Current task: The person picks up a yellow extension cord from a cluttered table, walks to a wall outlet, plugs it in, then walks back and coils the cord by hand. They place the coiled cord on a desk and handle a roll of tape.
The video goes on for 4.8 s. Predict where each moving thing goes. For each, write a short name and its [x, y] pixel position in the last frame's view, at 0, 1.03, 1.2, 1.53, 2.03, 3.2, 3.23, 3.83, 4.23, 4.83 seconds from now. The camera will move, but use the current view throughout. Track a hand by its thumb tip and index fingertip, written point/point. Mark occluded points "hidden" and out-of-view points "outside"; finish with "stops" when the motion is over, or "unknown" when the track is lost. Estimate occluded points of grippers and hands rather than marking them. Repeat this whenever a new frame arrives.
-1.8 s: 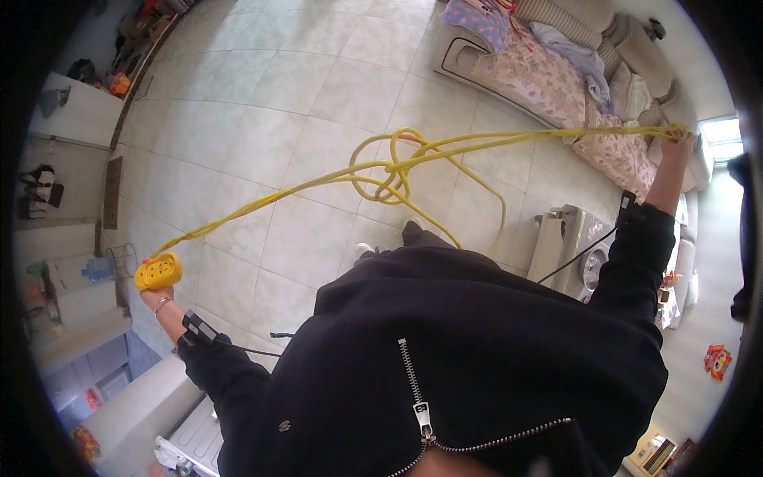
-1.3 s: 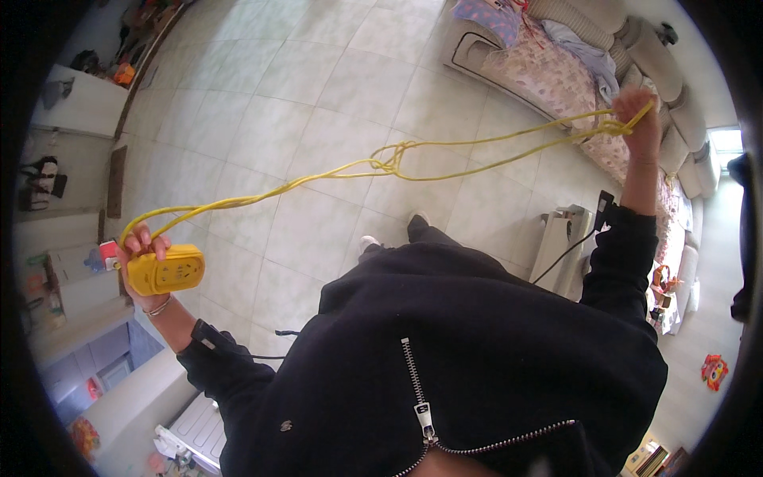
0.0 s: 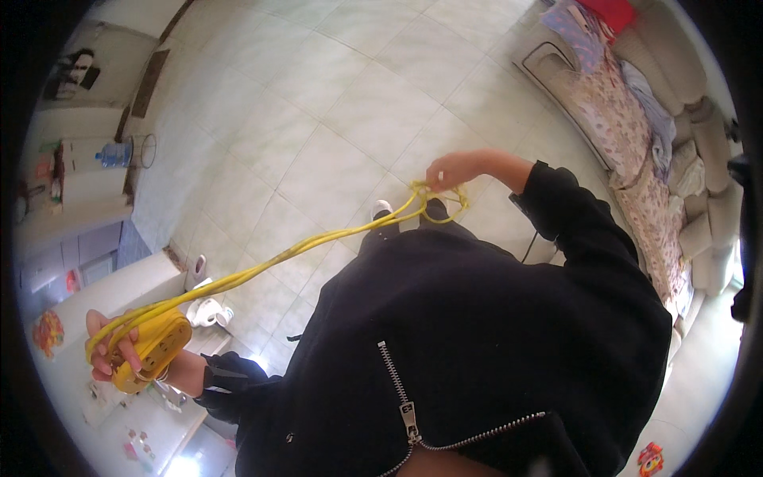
yellow extension cord with socket block: [153, 348] [417, 169] [421, 173] [369, 163] [326, 160] [362, 165] [365, 166] [393, 175] [361, 161] [394, 176]
left hand: [91, 379]/[111, 376] [447, 143]/[445, 133] [442, 143]/[437, 141] [386, 132]/[383, 137] [336, 128]/[329, 125] [361, 118]/[362, 119] [365, 119]/[366, 120] [393, 129]/[387, 134] [367, 121]/[364, 131] [400, 143]/[393, 147]
right hand: [430, 186]/[434, 188] [552, 92]/[525, 121] [571, 91]/[537, 110] [560, 134]/[558, 131] [579, 165]/[587, 160] [524, 192]/[504, 175] [530, 185]/[508, 169] [670, 185]/[589, 15] [554, 118]/[552, 74] [688, 111]/[681, 89]

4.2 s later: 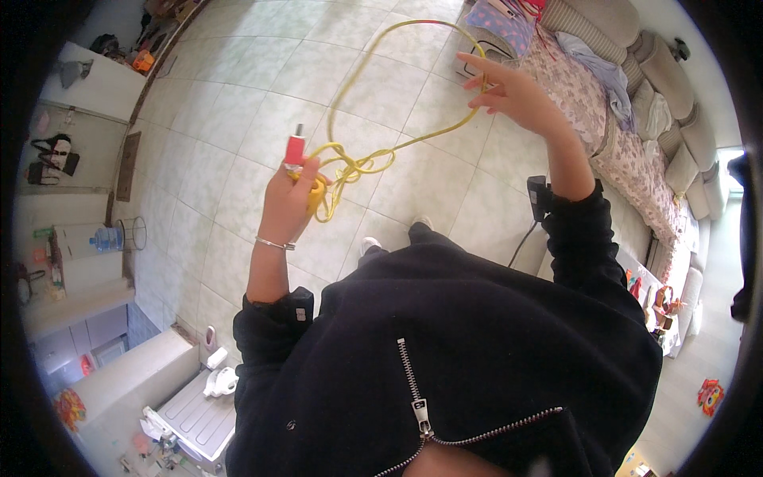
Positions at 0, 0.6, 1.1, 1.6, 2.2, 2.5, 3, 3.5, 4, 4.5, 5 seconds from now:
yellow extension cord with socket block: [316, 196] [345, 200] [304, 212] [230, 253] [183, 290] [166, 288] [147, 289] [169, 260] [226, 259] [232, 269] [245, 282]
left hand: [313, 160]/[315, 169] [351, 173]/[348, 179] [309, 184]/[307, 188] [233, 214]/[236, 219] [138, 257]/[158, 255] [121, 236]/[142, 232] [100, 249]/[116, 249] [133, 220]/[147, 221] [202, 213]/[218, 209] [208, 218]/[225, 211] [227, 227]/[261, 229]
right hand: [479, 103]/[464, 63] [599, 35]/[583, 18] [668, 97]/[657, 74] [657, 115]/[650, 98] [521, 145]/[518, 137] [350, 249]/[324, 225] [348, 235]/[340, 221] [371, 181]/[364, 184] [429, 128]/[421, 128] [448, 120]/[431, 125] [445, 114]/[427, 118]

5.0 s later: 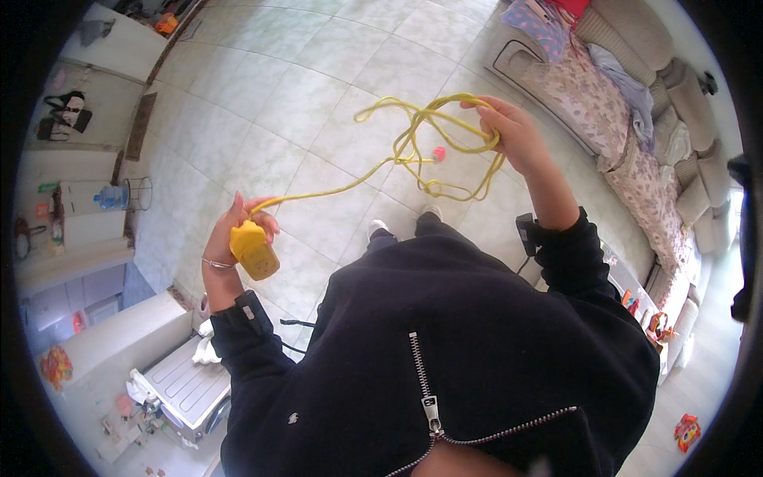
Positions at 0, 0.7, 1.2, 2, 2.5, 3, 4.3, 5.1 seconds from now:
yellow extension cord with socket block: [254, 250] [331, 219] [367, 188] [388, 195] [382, 198] [396, 165] [396, 168] [393, 172]
left hand: [241, 192]/[275, 198] [360, 195]/[366, 199] [373, 148]/[378, 125] [393, 167]/[403, 150] [402, 172]/[416, 169] [412, 134]/[410, 110] [383, 166]/[400, 140] [388, 154]/[407, 147]
right hand: [481, 106]/[461, 106] [487, 101]/[465, 101] [472, 102]/[449, 107] [445, 109]/[422, 115] [431, 134]/[406, 136] [393, 194]/[375, 180] [431, 154]/[433, 153] [419, 158]/[421, 154]

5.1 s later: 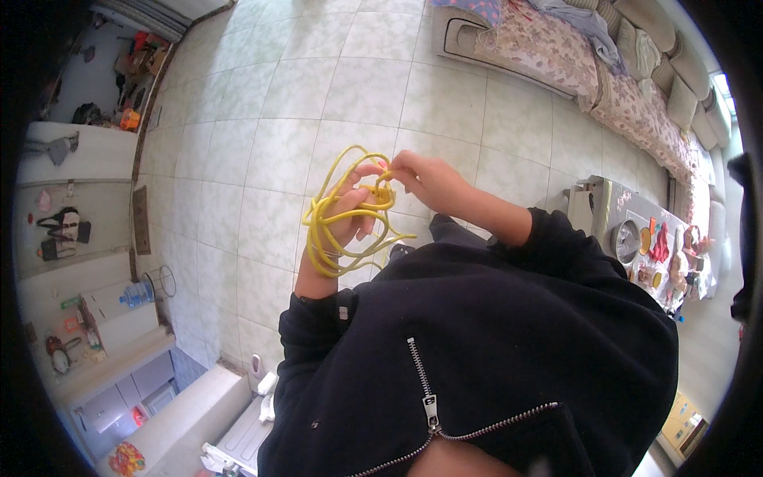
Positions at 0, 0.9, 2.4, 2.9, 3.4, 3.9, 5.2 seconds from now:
yellow extension cord with socket block: [377, 198] [415, 203] [386, 194] [404, 167] [487, 154] [481, 160] [534, 118]
left hand: [364, 185]/[381, 170] [393, 225]/[387, 172] [370, 231]/[351, 188] [366, 196]/[367, 144] [448, 165]/[471, 117] [444, 164]/[469, 123] [365, 79]/[368, 83]
right hand: [396, 175]/[398, 170] [451, 152]/[432, 159] [438, 160]/[415, 147] [450, 155]/[433, 157] [526, 174]/[511, 172] [522, 187]/[508, 175] [576, 151]/[560, 135]

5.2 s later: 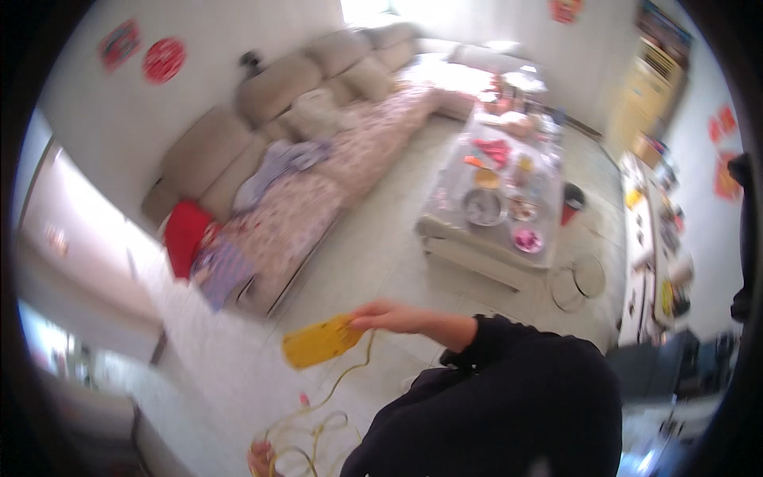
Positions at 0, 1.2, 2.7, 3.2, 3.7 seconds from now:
yellow extension cord with socket block: [322, 341] [159, 376] hidden hidden hidden
left hand: [252, 448]/[258, 437] outside unknown
right hand: [355, 325]/[342, 324] [189, 327]/[184, 327] unknown

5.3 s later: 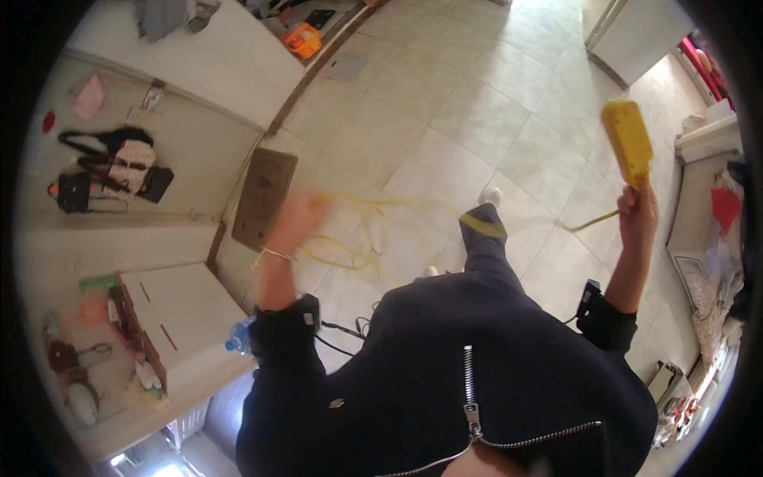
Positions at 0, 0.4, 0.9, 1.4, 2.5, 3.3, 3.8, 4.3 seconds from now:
yellow extension cord with socket block: [627, 142] [631, 69] [629, 29] outside outside outside outside outside
left hand: [330, 203]/[324, 206] [388, 10]/[382, 12] outside outside outside outside outside outside
right hand: [649, 182]/[636, 174] [647, 110]/[635, 105] [644, 69]/[633, 64] [651, 29]/[642, 28] outside outside outside outside

